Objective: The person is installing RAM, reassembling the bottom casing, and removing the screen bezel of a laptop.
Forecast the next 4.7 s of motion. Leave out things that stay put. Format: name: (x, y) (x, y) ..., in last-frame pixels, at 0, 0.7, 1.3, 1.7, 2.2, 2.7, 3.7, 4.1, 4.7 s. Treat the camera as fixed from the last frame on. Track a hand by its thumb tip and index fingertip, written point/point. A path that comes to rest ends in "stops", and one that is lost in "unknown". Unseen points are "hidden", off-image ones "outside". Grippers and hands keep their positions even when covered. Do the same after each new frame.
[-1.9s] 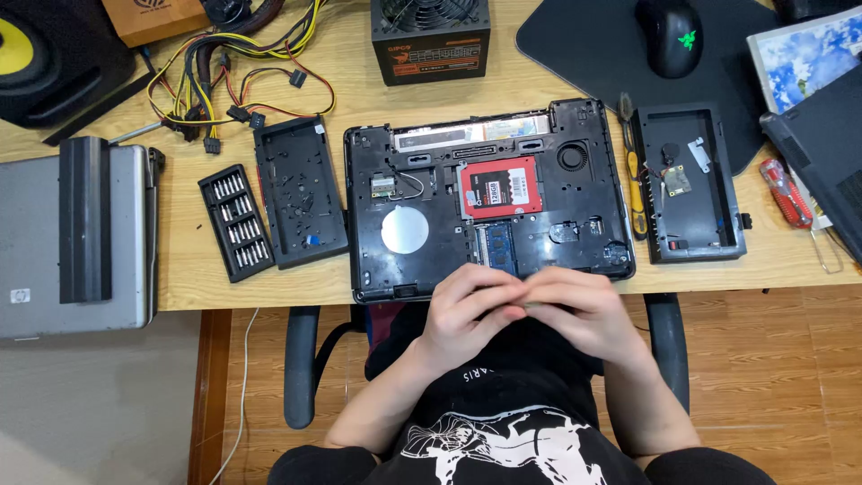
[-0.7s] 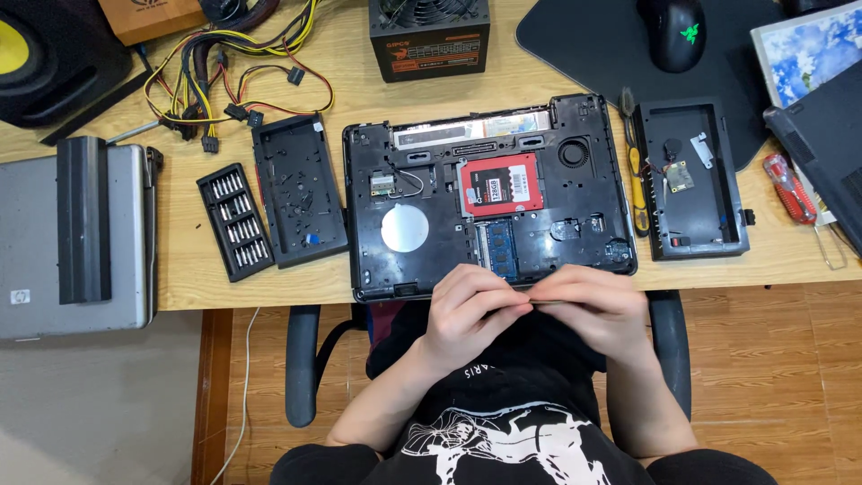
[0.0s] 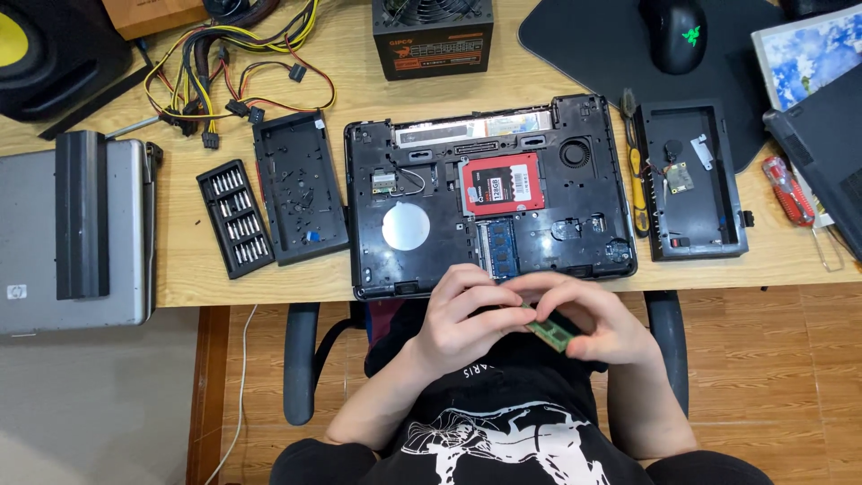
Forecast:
green RAM stick: (552, 331) (523, 300) (526, 295) (511, 251) (497, 257) (494, 260) (491, 255) stops
left hand: (522, 326)/(528, 310) (511, 296)/(505, 292) (454, 256)/(459, 263) (451, 258)/(453, 237) (459, 265)/(461, 245) (460, 267)/(461, 246) (496, 288)/(506, 263) (496, 283)/(500, 262) (494, 284)/(498, 265)
right hand: (571, 349)/(538, 317) (514, 333)/(525, 284) (522, 324)/(525, 278) (513, 285)/(505, 247) (500, 288)/(488, 251) (500, 293)/(488, 256) (499, 298)/(489, 223) (498, 299)/(490, 231) (493, 299)/(489, 231)

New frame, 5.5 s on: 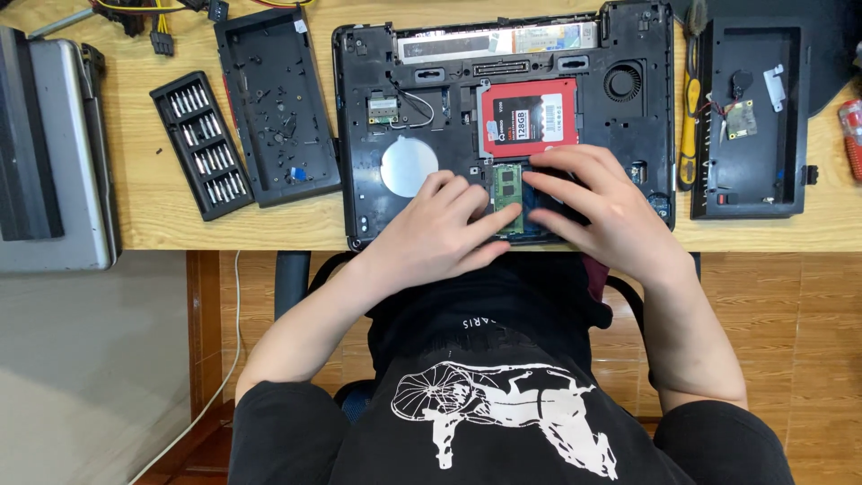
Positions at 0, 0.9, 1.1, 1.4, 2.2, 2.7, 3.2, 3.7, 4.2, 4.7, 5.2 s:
black laptop bottom cover: outside outside outside outside outside (729, 151) (632, 251) (527, 208) (500, 155) (499, 153) (500, 148)
left hand: (503, 250)/(518, 208) (479, 225)/(490, 202) (501, 247)/(505, 200) (497, 258)/(521, 195) (502, 243)/(525, 190) (480, 144)/(486, 70) (353, 176)/(398, 169) (349, 171)/(357, 138) (376, 129)/(341, 76) (397, 133)/(354, 79) (462, 70)/(460, 63)
right hand: (538, 218)/(527, 176) (551, 237)/(518, 218) (551, 243)/(519, 215) (570, 246)/(577, 195) outside outside (820, 290)/outside (663, 215)/(719, 165) (630, 159)/(690, 110) (643, 140)/(679, 113) (600, 76)/(606, 61)

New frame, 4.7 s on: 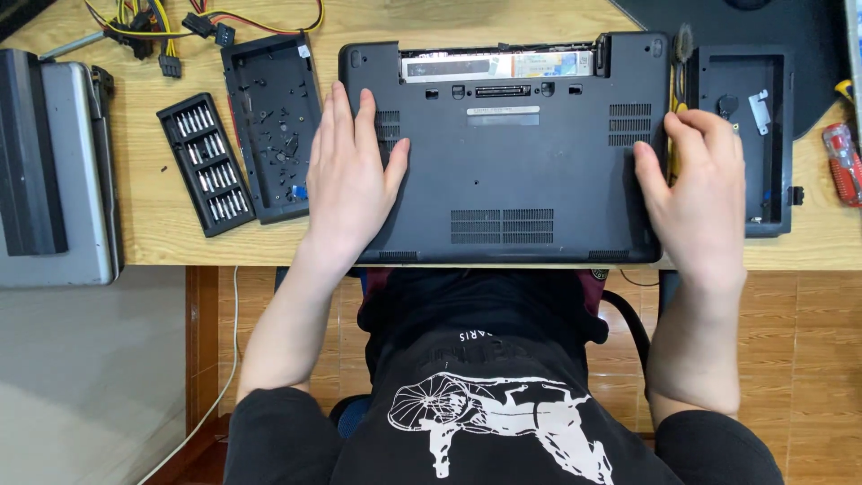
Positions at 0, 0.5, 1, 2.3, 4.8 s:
left hand: (402, 144)/(361, 92) (464, 83)/(463, 78) (467, 80)/(459, 79) (493, 278)/(491, 200) (410, 70)/(416, 39)
right hand: (639, 149)/(672, 123) (597, 88)/(602, 75) (563, 100)/(560, 82) (613, 105)/(621, 58) unknown

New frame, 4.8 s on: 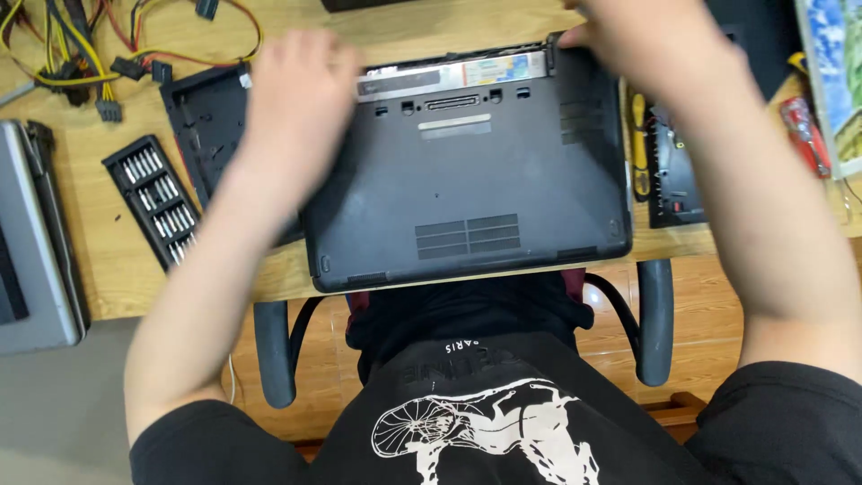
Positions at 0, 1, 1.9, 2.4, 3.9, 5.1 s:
silver precision screwdriver: hidden hidden hidden hidden (628, 176) (475, 225)
left hand: (354, 99)/(355, 68) (460, 268)/(455, 215) (415, 294)/(368, 215) (322, 69)/(312, 42) (523, 272)/(553, 225) (295, 246)/(304, 234)

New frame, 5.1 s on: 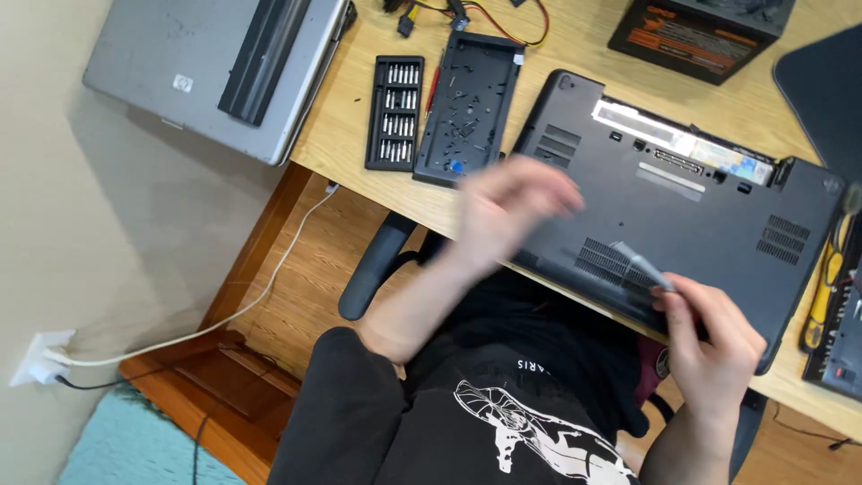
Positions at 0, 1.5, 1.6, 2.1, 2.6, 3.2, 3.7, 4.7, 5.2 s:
silver precision screwdriver: (655, 276) (682, 273) (675, 272) (681, 272) (669, 274) (673, 277) (666, 327) (680, 327) (727, 338)
small screwdriver bit: hidden hidden hidden hidden hidden (495, 138) (616, 281) (628, 302) (673, 308)
left hand: (550, 197)/(557, 194) (404, 121)/(399, 111) (406, 136)/(403, 115) (406, 141)/(405, 115) (405, 130)/(405, 118) (482, 137)/(499, 129) (604, 276)/(619, 263) (617, 310)/(639, 293) (485, 137)/(484, 123)
right hand: (675, 294)/(675, 282) (693, 298)/(693, 287) (690, 297)/(691, 287) (696, 297)/(694, 286) (684, 295)/(687, 286) (688, 300)/(695, 285) (691, 341)/(697, 326) (711, 340)/(707, 332) (756, 349)/(741, 348)

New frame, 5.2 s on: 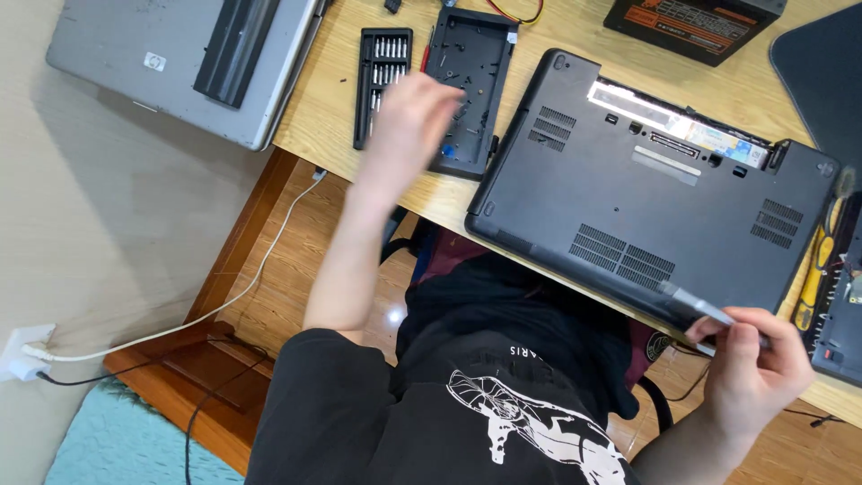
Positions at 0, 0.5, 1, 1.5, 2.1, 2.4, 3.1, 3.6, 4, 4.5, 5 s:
silver precision screwdriver: (714, 313) (732, 319) (698, 316) (691, 322) (655, 315) (672, 322) (671, 272) (640, 211) (626, 218) (669, 206) (696, 204)
small screwdriver bit: (661, 284) (674, 285) (643, 285) (626, 280) hidden hidden hidden hidden hidden hidden (629, 213)
tiny black screw: hidden hidden hidden (615, 258) (623, 304) hidden hidden hidden hidden hidden (620, 215)
left hand: (468, 115)/(468, 100) (440, 108)/(440, 98) (511, 152)/(506, 150) (594, 251)/(609, 239) (612, 291)/(619, 292) (620, 290)/(630, 297) (589, 217)/(602, 200) (595, 232)/(616, 183) (595, 237)/(617, 186) (598, 236)/(617, 192) (597, 234)/(612, 210)
right hand: (742, 322)/(727, 322) (728, 316)/(733, 322) (710, 319)/(713, 317) (692, 322)/(701, 315) (652, 323)/(653, 306) (637, 300)/(654, 287) (657, 274)/(661, 251) (634, 221)/(628, 204) (634, 225)/(626, 208) (662, 216)/(654, 200) (697, 191)/(679, 200)

